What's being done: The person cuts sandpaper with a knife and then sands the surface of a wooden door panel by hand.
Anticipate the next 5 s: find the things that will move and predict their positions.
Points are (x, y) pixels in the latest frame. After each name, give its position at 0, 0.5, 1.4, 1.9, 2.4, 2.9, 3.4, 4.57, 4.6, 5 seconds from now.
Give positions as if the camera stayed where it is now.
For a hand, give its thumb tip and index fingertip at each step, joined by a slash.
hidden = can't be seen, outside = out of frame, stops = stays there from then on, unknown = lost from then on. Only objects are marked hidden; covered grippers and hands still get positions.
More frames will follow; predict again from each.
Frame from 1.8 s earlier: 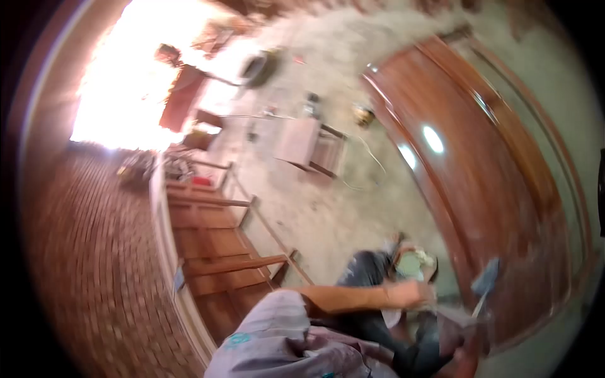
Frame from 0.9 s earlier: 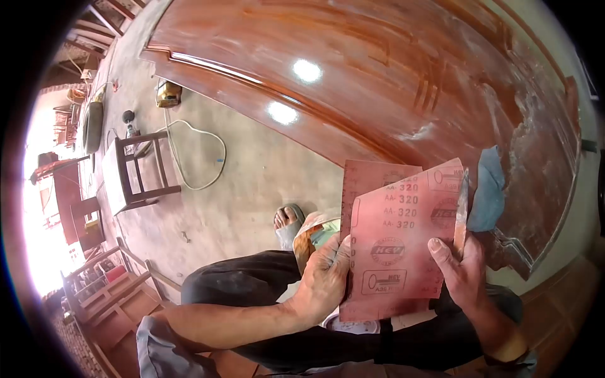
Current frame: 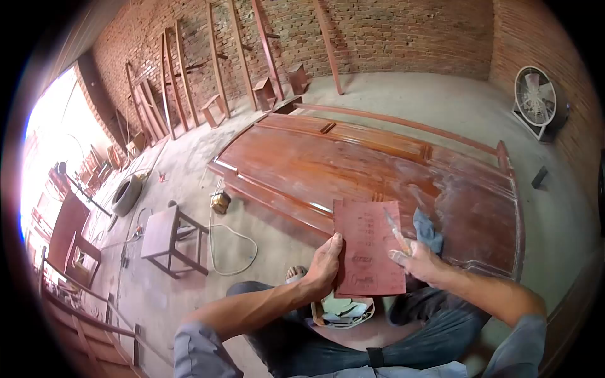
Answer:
knife with worn orange handle: (398, 234) (389, 220) (404, 214) (400, 218) (421, 191) (418, 193) (415, 197) (371, 235) (371, 236) (408, 196)
large red and grey sandpaper sheet: (369, 248) (365, 225) (368, 244) (364, 250) (376, 225) (373, 222) (366, 222) (370, 215) (369, 215) (370, 231)
left hand: (339, 234)/(352, 236) (347, 217)/(354, 217) (356, 233)/(358, 234) (357, 237)/(362, 241) (348, 222)/(353, 227) (342, 223)/(347, 221) (339, 209)/(341, 208) (360, 227)/(368, 235) (360, 228)/(368, 235) (355, 224)/(360, 235)
right hand: (389, 252)/(393, 254) (384, 233)/(390, 237) (401, 222)/(400, 213) (398, 225)/(395, 221) (413, 206)/(412, 209) (413, 209)/(413, 210) (410, 213)/(407, 206) (368, 246)/(371, 228) (367, 247)/(371, 228) (389, 209)/(399, 208)

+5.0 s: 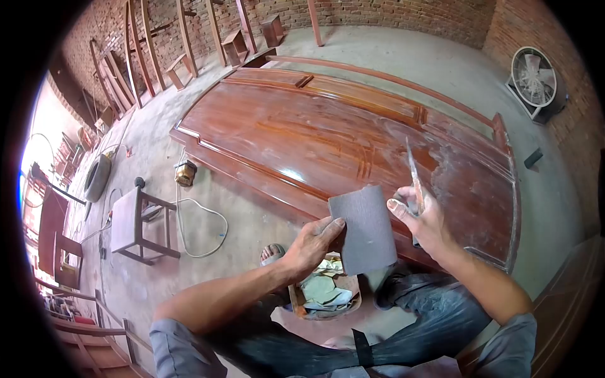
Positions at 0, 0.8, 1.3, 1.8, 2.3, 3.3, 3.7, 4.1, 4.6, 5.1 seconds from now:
knife with worn orange handle: (416, 184) (401, 192) (396, 195) (378, 215) (382, 216) (387, 217) (392, 219) (402, 236) (396, 268) (397, 230)
large red and grey sandpaper sheet: (363, 230) (362, 222) (347, 198) (312, 177) (312, 176) (320, 183) (337, 196) (338, 217) (335, 232) (318, 222)
left hand: (343, 222)/(349, 232) (352, 234)/(357, 241) (336, 211)/(343, 215) (304, 189)/(313, 187) (303, 189)/(313, 188) (310, 197)/(317, 192) (326, 212)/(335, 210) (351, 249)/(359, 246) (335, 267)/(343, 269) (326, 252)/(337, 251)
right hand: (390, 203)/(401, 198) (384, 212)/(398, 226) (386, 212)/(386, 225) (389, 230)/(385, 249) (391, 228)/(387, 247) (396, 222)/(389, 238) (393, 216)/(387, 230) (389, 232)/(393, 250) (392, 272)/(387, 275) (403, 242)/(394, 246)

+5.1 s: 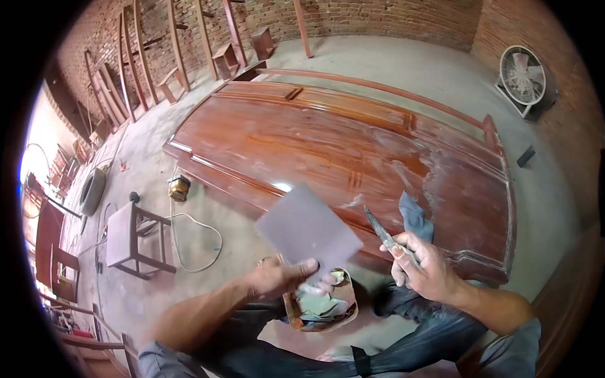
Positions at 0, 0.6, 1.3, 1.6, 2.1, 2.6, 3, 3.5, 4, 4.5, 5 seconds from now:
knife with worn orange handle: (387, 238) (368, 263) (404, 251) (394, 265) (389, 280) (383, 263) (375, 271) (373, 267) (379, 259) (375, 262) (383, 267)
large red and grey sandpaper sheet: (308, 233) (319, 239) (339, 224) (326, 244) (321, 254) (324, 281) (298, 224) (306, 225) (301, 223) (303, 223) (313, 238)
left hand: (317, 263)/(329, 261) (283, 246)/(296, 231) (316, 271)/(325, 237) (343, 292)/(350, 277) (338, 290)/(344, 285) (330, 315)/(332, 307) (306, 260)/(321, 260) (311, 258)/(323, 256) (311, 257)/(324, 256) (313, 256)/(325, 255) (324, 275)/(333, 273)
right hand: (394, 250)/(386, 254) (378, 270)/(369, 284) (391, 252)/(390, 263) (384, 263)/(379, 278) (386, 285)/(380, 295) (391, 276)/(386, 277) (388, 281)/(383, 280) (383, 277)/(380, 279) (389, 270)/(385, 271) (386, 272)/(383, 274) (382, 274)/(382, 268)

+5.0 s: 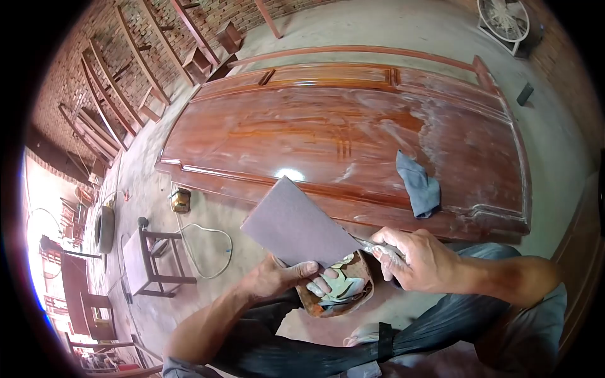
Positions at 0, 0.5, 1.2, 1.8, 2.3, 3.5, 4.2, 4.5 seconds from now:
knife with worn orange handle: (376, 248) (380, 259) (380, 256) (370, 228) (355, 236) (405, 188) (412, 190) (404, 203)
large red and grey sandpaper sheet: (297, 227) (308, 244) (317, 254) (314, 213) (343, 238) (340, 206) (336, 205) (337, 201)
red and grey sandpaper piece: hidden hidden hidden hidden hidden (367, 199) (359, 203) (350, 198)
left hand: (315, 265)/(327, 260) (325, 280)/(335, 274) (320, 270)/(321, 266) (322, 245)/(320, 250) (355, 293)/(346, 253) (299, 225)/(306, 228) (288, 224)/(290, 219) (282, 221)/(285, 216)
right hand: (377, 257)/(376, 248) (369, 264)/(368, 256) (390, 263)/(389, 256) (366, 254)/(363, 214) (340, 287)/(348, 228) (379, 197)/(377, 193) (385, 194)/(385, 189) (394, 185)/(391, 175)

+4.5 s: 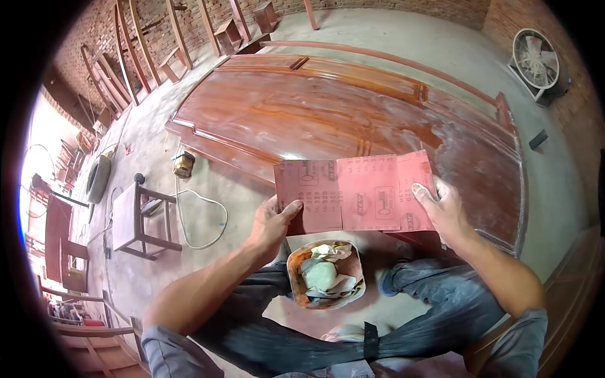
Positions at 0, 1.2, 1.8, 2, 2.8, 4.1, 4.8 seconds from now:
knife with worn orange handle: (422, 207) (388, 240) (408, 227) (411, 229) (423, 222) (410, 194) (425, 226)
large red and grey sandpaper sheet: (352, 195) (354, 234) (274, 233) (254, 233) (270, 242) stops
red and grey sandpaper piece: (370, 193) (372, 244) (375, 232) (375, 233) (387, 225) (365, 228) (381, 221)
red sandpaper piece: (310, 197) hidden (260, 211) (243, 212) (231, 225) (330, 245) (339, 212)
left hand: (298, 201)/(301, 197) (341, 233)/(353, 240) (265, 227)/(262, 230) (246, 227)/(241, 227) (222, 219)/(221, 222) (345, 224)/(352, 232) (332, 231)/(353, 190)
right hand: (414, 189)/(412, 180) (369, 244)/(369, 242) (388, 226)/(387, 230) (390, 227)/(391, 231) (403, 218)/(402, 220) (388, 219)/(398, 200) (405, 212)/(400, 190)

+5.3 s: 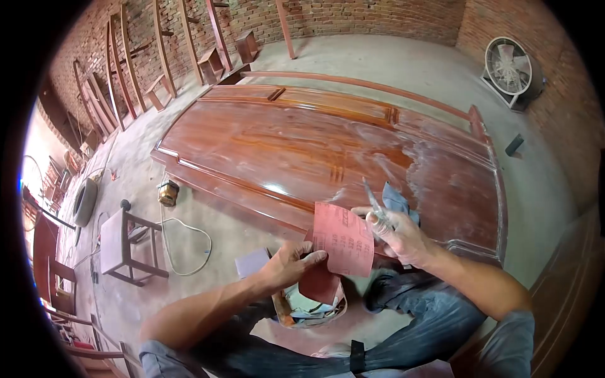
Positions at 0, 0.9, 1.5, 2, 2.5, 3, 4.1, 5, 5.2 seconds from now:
knife with worn orange handle: (379, 210) (349, 263) (368, 257) (372, 224) (358, 248) (356, 253) (371, 262) (364, 272) (360, 270)
red and grey sandpaper piece: (344, 240) (330, 237) (332, 252) (345, 274) (337, 263) (331, 257) (321, 251) (312, 255) (317, 260)
red sandpaper piece: (320, 282) (331, 281) (321, 290) (320, 301) (317, 285) (324, 288) (339, 288) (325, 304) (323, 308)
left hand: (324, 253)/(323, 262) (317, 246)/(329, 244) (322, 256)/(319, 267) (331, 267)/(328, 277) (324, 257)/(320, 265) (328, 258)/(330, 269) (332, 260)/(334, 275) (331, 275)/(325, 287) (323, 282)/(309, 297)
right hand: (369, 218)/(361, 231) (355, 267)/(337, 243) (342, 261)/(347, 229) (350, 245)/(358, 252) (342, 271)/(365, 275) (344, 273)/(347, 268) (356, 261)/(359, 263) (361, 276)/(359, 274) (364, 274)/(358, 273)

